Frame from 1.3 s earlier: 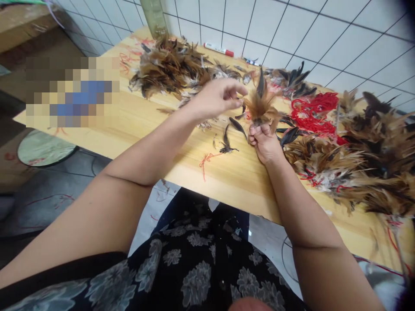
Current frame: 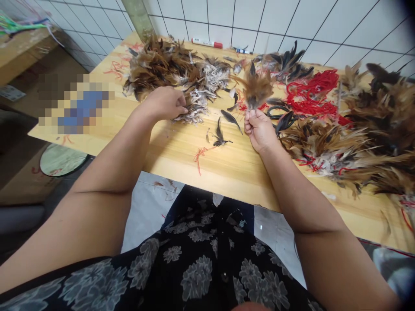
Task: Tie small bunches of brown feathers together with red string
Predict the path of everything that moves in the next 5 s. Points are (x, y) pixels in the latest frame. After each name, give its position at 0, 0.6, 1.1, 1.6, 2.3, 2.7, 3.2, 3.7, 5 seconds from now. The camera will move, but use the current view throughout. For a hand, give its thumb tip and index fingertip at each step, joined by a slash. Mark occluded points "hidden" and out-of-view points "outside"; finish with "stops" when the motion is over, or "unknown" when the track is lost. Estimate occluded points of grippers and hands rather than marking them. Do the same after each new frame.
bunch of brown feathers: (256, 88) (252, 91) (253, 88) (250, 90) (256, 91) (267, 88) (267, 88) (252, 93) (255, 91)
small grey-brown feather: hidden hidden hidden (189, 81) (222, 84) hidden hidden hidden hidden
left hand: (186, 114)/(181, 109) (166, 92)/(168, 87) (175, 115)/(170, 112) (197, 92)/(182, 86) (232, 98)/(214, 98) (206, 94)/(208, 86) (233, 114)/(235, 116) (238, 114)/(236, 113) (245, 105)/(238, 112)
right hand: (240, 109)/(249, 116) (246, 112)/(247, 119) (243, 110)/(248, 118) (240, 109)/(247, 120) (244, 110)/(250, 117) (251, 106)/(255, 115) (252, 99)/(254, 114) (244, 109)/(245, 118) (242, 112)/(247, 119)

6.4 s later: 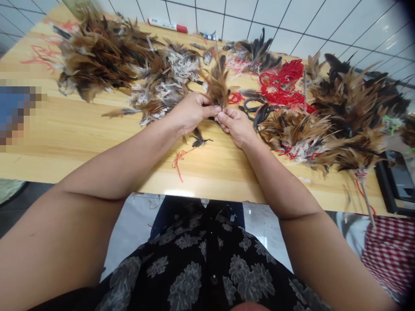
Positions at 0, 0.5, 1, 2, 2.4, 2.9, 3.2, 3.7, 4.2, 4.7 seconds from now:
bunch of brown feathers: (218, 87) (224, 87) (229, 84) (236, 83) (236, 84) (234, 84) (233, 86) stops
long black feather: (210, 116) (210, 116) (210, 116) (210, 116) (209, 115) (201, 109) (193, 105) stops
left hand: (223, 111)/(215, 110) (210, 103)/(208, 97) (170, 109)/(168, 105) (181, 93)/(172, 92) (198, 113)/(202, 111) (194, 115)/(197, 113) (197, 141)/(202, 143) (167, 88)/(173, 90) (186, 89)/(182, 88) (186, 82)/(183, 79)
right hand: (208, 106)/(220, 119) (211, 100)/(224, 116) (213, 99)/(225, 112) (218, 98)/(228, 113) (218, 96)/(228, 111) (221, 90)/(225, 111) (221, 90)/(224, 112) (221, 93)/(224, 113) (221, 105)/(225, 113) (222, 105)/(225, 114)

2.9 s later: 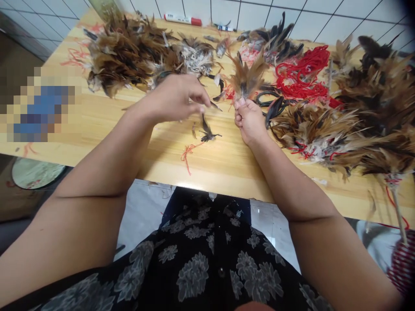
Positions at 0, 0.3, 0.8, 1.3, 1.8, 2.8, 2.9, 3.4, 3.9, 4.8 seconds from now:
bunch of brown feathers: (246, 77) (245, 79) (245, 79) (244, 79) (242, 79) (227, 88) (230, 90) (245, 82) (235, 85) (222, 83)
long black feather: (211, 104) (203, 100) (203, 100) (203, 100) (203, 100) hidden hidden hidden hidden hidden
left hand: (204, 110)/(207, 108) (206, 136)/(211, 138) (179, 83)/(185, 85) (197, 84)/(193, 83) (198, 76)/(195, 74) (218, 112)/(217, 116) (220, 113)/(218, 118) (224, 105)/(215, 107) (226, 106)/(220, 106) (224, 103)/(218, 109)
right hand: (232, 84)/(235, 105) (232, 84)/(234, 106) (232, 87)/(234, 108) (232, 100)/(235, 108) (233, 100)/(235, 109) unknown

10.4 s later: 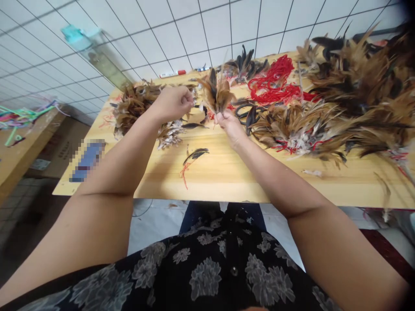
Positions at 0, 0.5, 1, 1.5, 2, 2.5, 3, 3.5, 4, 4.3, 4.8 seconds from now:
bunch of brown feathers: (208, 102) (206, 104) (218, 99) (222, 96) (222, 95) (205, 107) (208, 107) (222, 98) (215, 101) (209, 105) (215, 107)
thin white string: hidden (204, 126) (203, 128) (201, 129) (196, 113) (203, 122) (208, 124) stops
left hand: (186, 107)/(190, 106) (199, 125)/(198, 123) (186, 126)/(192, 127) (195, 131)/(196, 131) (197, 121)/(195, 119) (212, 126)/(203, 126) (210, 124)/(202, 122) (194, 160)/(191, 158) (191, 128)/(191, 127) (205, 125)/(199, 127) (203, 132)/(199, 133)

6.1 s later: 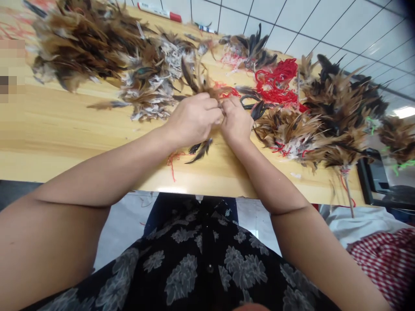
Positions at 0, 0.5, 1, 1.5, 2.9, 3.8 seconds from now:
bunch of brown feathers: (204, 87) (197, 107) (223, 84) (218, 85) (217, 88) (220, 87)
left hand: (219, 118)/(213, 126) (204, 106)/(193, 108) (217, 111)/(208, 116) (220, 100)/(207, 108) (213, 111)/(214, 118) (220, 104)/(216, 96)
right hand: (221, 109)/(216, 110) (202, 113)/(209, 125) (213, 113)/(219, 114) (206, 116)/(212, 113) (202, 112)/(213, 118) (204, 108)/(213, 116)

